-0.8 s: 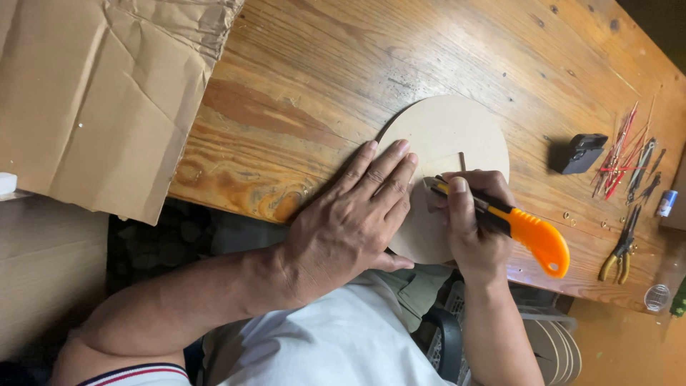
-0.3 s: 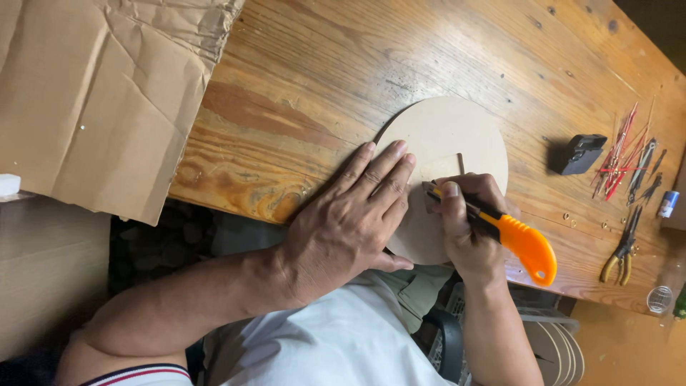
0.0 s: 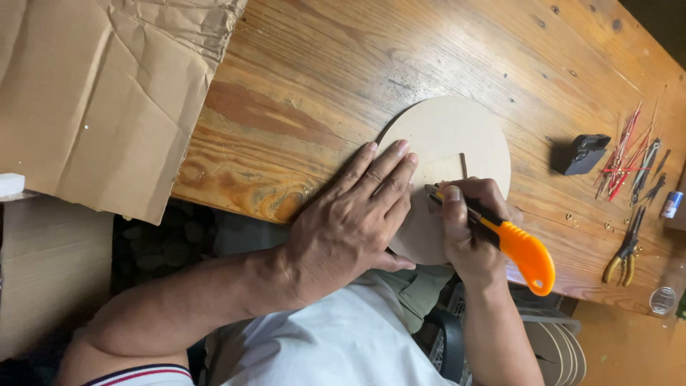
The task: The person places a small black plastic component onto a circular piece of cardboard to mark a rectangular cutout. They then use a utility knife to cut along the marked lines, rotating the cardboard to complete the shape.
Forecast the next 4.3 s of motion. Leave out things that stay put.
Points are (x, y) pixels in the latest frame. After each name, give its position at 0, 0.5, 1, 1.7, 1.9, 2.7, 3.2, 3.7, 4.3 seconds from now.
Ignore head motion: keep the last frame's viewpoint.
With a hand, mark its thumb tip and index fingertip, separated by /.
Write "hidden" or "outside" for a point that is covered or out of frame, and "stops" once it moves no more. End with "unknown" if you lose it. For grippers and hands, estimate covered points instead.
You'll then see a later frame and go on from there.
round beige cardboard disc: (443, 180) (442, 183) (444, 184) (445, 185) (445, 185) (444, 185) (444, 186) (462, 190) (479, 177)
orange and black utility knife: (497, 232) (499, 237) (506, 230) (514, 228) (506, 231) (507, 236) (511, 226) (570, 260) (551, 289)
left hand: (406, 268)/(407, 183) (404, 268)/(410, 179) (408, 269)/(412, 181) (406, 270)/(413, 181) (405, 268)/(412, 182) (407, 271)/(412, 180) (414, 270)/(411, 182) (432, 212)/(409, 137) (460, 114)/(462, 85)
right hand: (455, 187)/(448, 191) (453, 197)/(449, 198) (461, 194)/(453, 196) (468, 195)/(456, 202) (461, 196)/(451, 204) (453, 203)/(449, 214) (456, 202)/(451, 210) (556, 224)/(543, 221) (525, 259)/(514, 244)

